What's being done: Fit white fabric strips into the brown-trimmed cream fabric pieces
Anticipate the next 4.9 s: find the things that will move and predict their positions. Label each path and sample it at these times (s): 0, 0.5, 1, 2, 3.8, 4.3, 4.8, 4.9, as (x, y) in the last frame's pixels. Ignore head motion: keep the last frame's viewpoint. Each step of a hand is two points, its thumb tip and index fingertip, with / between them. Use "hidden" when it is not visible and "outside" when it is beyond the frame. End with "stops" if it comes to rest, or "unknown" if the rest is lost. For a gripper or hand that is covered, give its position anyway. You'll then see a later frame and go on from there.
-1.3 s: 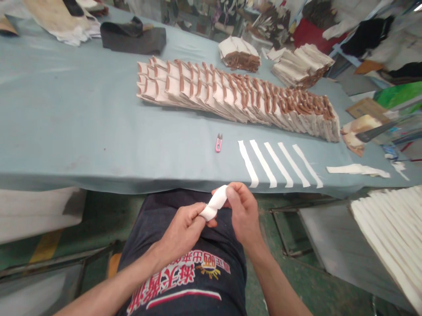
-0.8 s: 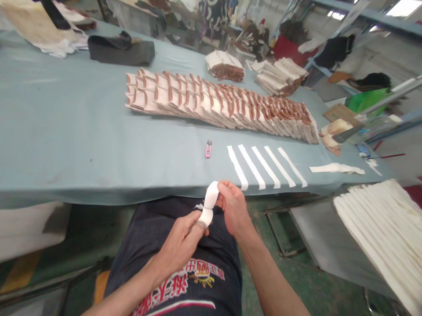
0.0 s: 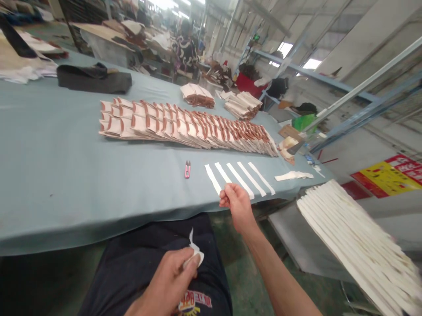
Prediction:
white fabric strip: (196, 253) (141, 276) (111, 275) (142, 265) hidden (114, 212) (115, 217) (115, 218)
white fabric strip: hidden hidden hidden (177, 264) (216, 162) (205, 164) (206, 158) (208, 152)
left hand: (201, 255)/(192, 280) (126, 277)/outside (89, 259)/(100, 274) (137, 257)/(130, 292) unknown
right hand: (223, 185)/(223, 192) (193, 227)/(181, 235) (155, 264)/(148, 238) (177, 307)/(167, 282) (218, 163)/(215, 161) (204, 161)/(204, 154) (204, 158)/(202, 153) (205, 152)/(203, 144)

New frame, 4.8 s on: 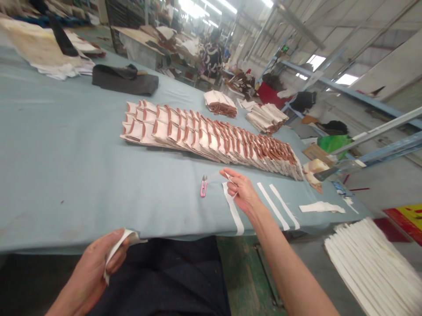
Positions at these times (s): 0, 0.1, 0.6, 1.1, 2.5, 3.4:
white fabric strip: (121, 240) (121, 241) (121, 240) (117, 246) (194, 281) (191, 294)
white fabric strip: (229, 179) (232, 172) (222, 188) (218, 201) (219, 208) (219, 208)
left hand: (131, 234)/(127, 250) (132, 235)/(128, 251) (133, 234)/(127, 251) (134, 238)/(124, 254) (190, 261)/(205, 267) (197, 282)/(206, 290)
right hand: (227, 179)/(225, 171) (229, 172)/(228, 162) (223, 194)/(219, 184) (216, 200)/(214, 203) (196, 301)/(196, 303) (207, 280)/(203, 289)

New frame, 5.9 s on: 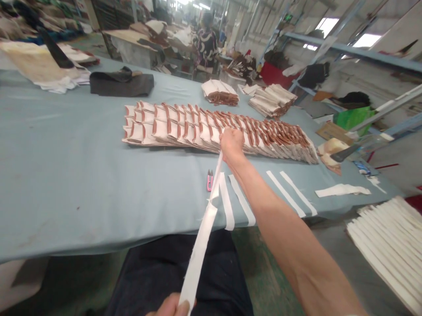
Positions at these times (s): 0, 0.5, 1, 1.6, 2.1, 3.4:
white fabric strip: hidden hidden (159, 281) (172, 270) (184, 277) (185, 286)
white fabric strip: hidden hidden (198, 193) (198, 207) stops

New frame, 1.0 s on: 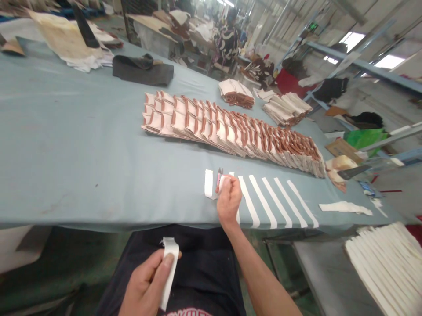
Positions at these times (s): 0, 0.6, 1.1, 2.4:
white fabric strip: (170, 263) (185, 255) (198, 263) (196, 271)
white fabric strip: (210, 187) (209, 201) stops
left hand: (175, 256)/(177, 259) (184, 236)/(195, 236) (193, 243)/(206, 241) (207, 295)/(216, 273)
right hand: (229, 178)/(223, 180) (225, 242)/(224, 237) (211, 282)/(206, 282) (202, 268)/(201, 279)

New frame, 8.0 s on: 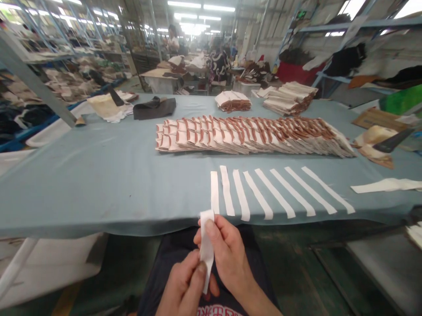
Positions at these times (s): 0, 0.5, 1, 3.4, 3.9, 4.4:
white fabric strip: (207, 241) (209, 247) (212, 242) hidden hidden (177, 204)
brown-trimmed cream fabric piece: (166, 143) (166, 143) (166, 143) (166, 142) (167, 142) (112, 148)
left hand: (209, 261)/(217, 276) (211, 287)/(219, 288) (211, 279)/(220, 292) (157, 139)/(154, 140) (165, 130)/(162, 131) (113, 151)/(111, 153)
right hand: (206, 219)/(196, 236) (206, 226)/(201, 241) (210, 229)/(206, 241) unknown

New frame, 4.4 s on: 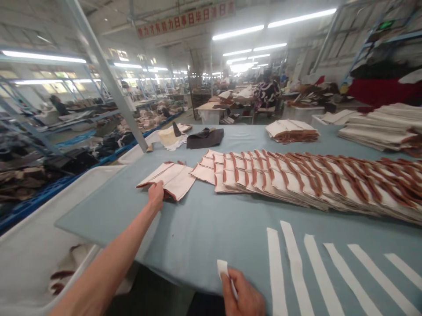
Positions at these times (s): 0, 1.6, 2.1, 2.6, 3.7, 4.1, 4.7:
white fabric strip: (223, 269) hidden hidden hidden outside outside outside

